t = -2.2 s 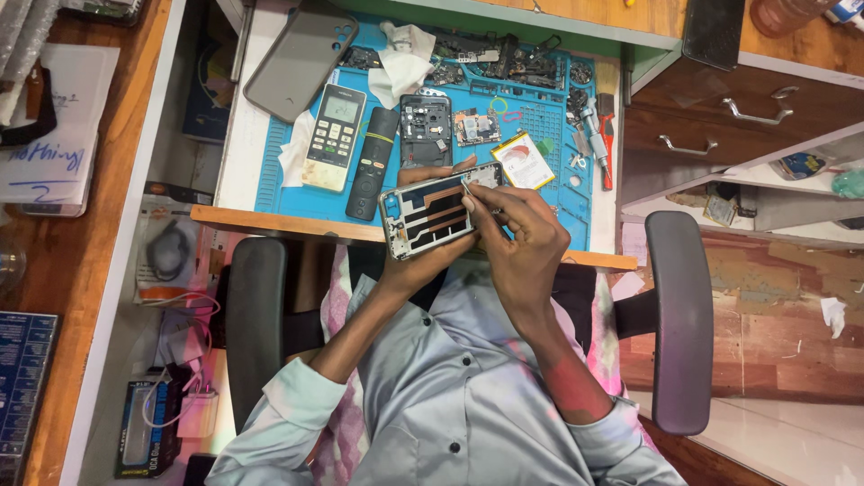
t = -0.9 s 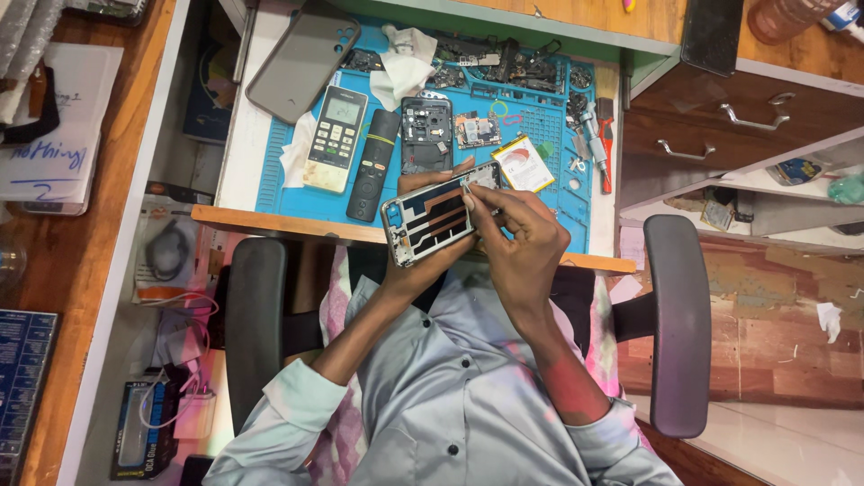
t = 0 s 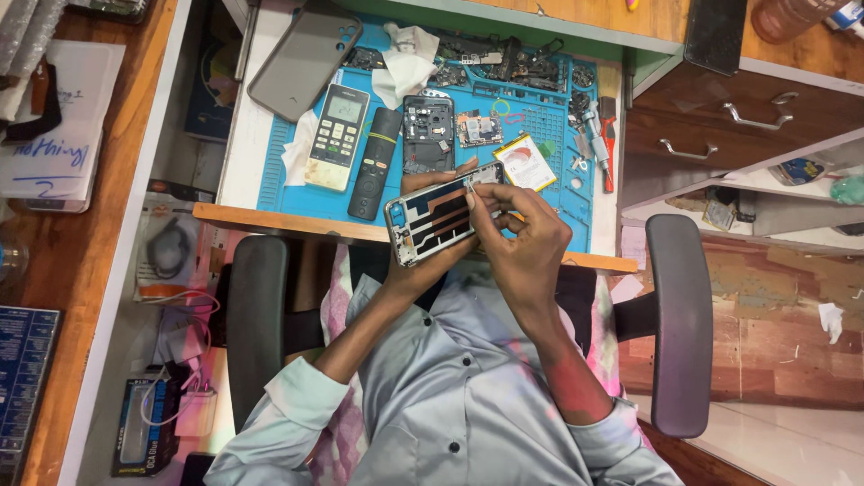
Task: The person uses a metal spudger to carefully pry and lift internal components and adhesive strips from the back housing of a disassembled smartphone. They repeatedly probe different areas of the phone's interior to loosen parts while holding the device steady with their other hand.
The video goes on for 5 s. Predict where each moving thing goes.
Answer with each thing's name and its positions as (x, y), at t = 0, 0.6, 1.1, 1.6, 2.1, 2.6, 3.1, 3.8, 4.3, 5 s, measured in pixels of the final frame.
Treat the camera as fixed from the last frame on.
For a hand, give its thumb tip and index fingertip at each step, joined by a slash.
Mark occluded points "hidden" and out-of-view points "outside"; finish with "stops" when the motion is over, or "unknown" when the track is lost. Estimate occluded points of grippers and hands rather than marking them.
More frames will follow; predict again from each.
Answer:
left hand: (481, 234)/(449, 181) (480, 231)/(447, 175) (481, 234)/(459, 184) (479, 236)/(449, 183) (478, 235)/(453, 181) (477, 231)/(451, 181) (477, 234)/(450, 182) (479, 235)/(450, 184) (478, 241)/(451, 186) (479, 243)/(467, 196)

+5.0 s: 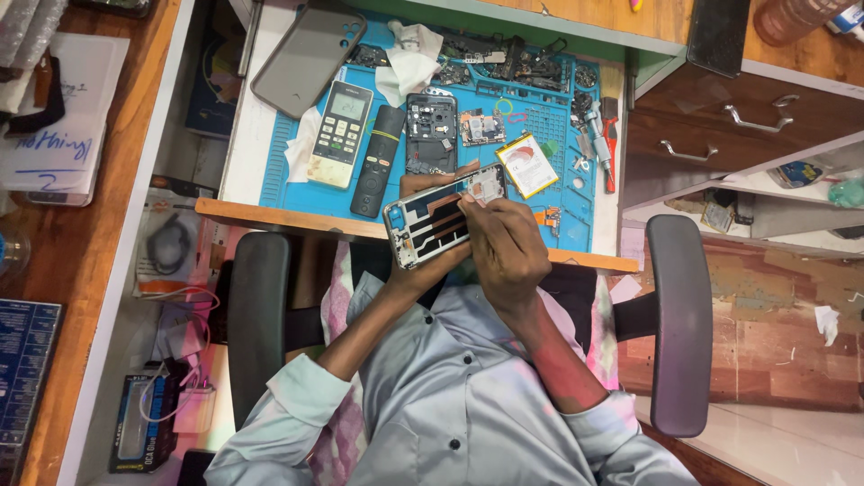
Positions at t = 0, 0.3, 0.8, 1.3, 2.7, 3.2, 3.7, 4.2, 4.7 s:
disassembled smartphone frame: (447, 216) (449, 216) (454, 218) (457, 218) (428, 196) (411, 182) (414, 183) (463, 185) (475, 220)
metal tweezers (prying tool): (489, 219) (490, 220) (500, 223) (499, 230) (642, 187) (593, 166) (579, 214) hidden hidden
left hand: (479, 243)/(467, 196) (477, 243)/(461, 197) (480, 244)/(471, 202) (479, 248)/(470, 202) (484, 237)/(429, 140) (471, 210)/(411, 132) (479, 229)/(412, 131) (500, 235)/(441, 128) (414, 162)/(493, 161)
right hand: (468, 209)/(471, 197) (469, 207)/(473, 194) (469, 208)/(483, 182) (469, 207)/(470, 199) (650, 126)/(643, 125) (587, 154)/(600, 146) (570, 176)/(573, 171) (543, 169)/(530, 149) (541, 154)/(519, 146)

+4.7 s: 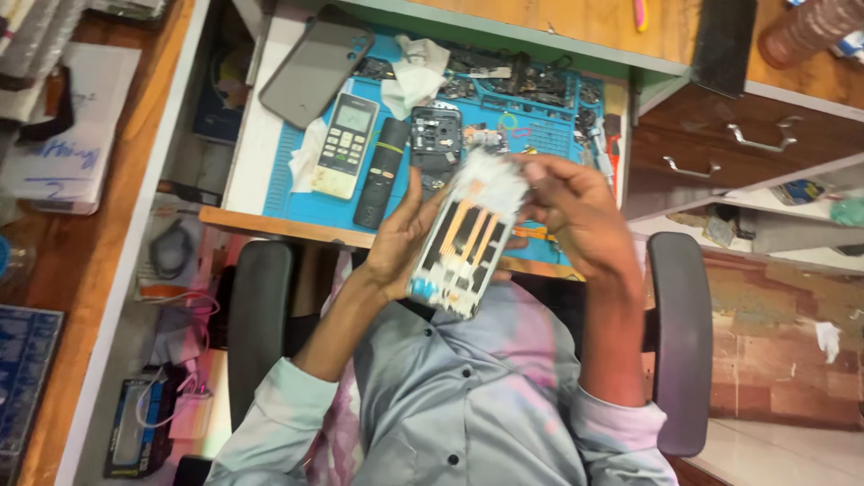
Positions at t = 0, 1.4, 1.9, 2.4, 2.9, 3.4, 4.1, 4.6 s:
disassembled smartphone frame: (468, 234) (411, 154) (412, 152) (415, 158) (418, 160) stops
metal tweezers (prying tool): hidden (505, 246) (460, 245) stops
left hand: (408, 174)/(487, 174) (355, 116)/(398, 71) (354, 117)/(397, 74) (361, 120)/(411, 80) (363, 120)/(411, 82) stops
right hand: (535, 168)/(514, 159) (484, 232)/(485, 214) (451, 246)/(456, 233) (453, 246)/(459, 235) (455, 249)/(460, 233) (453, 247)/(459, 232) (452, 244)/(456, 231) (453, 247)/(451, 227)

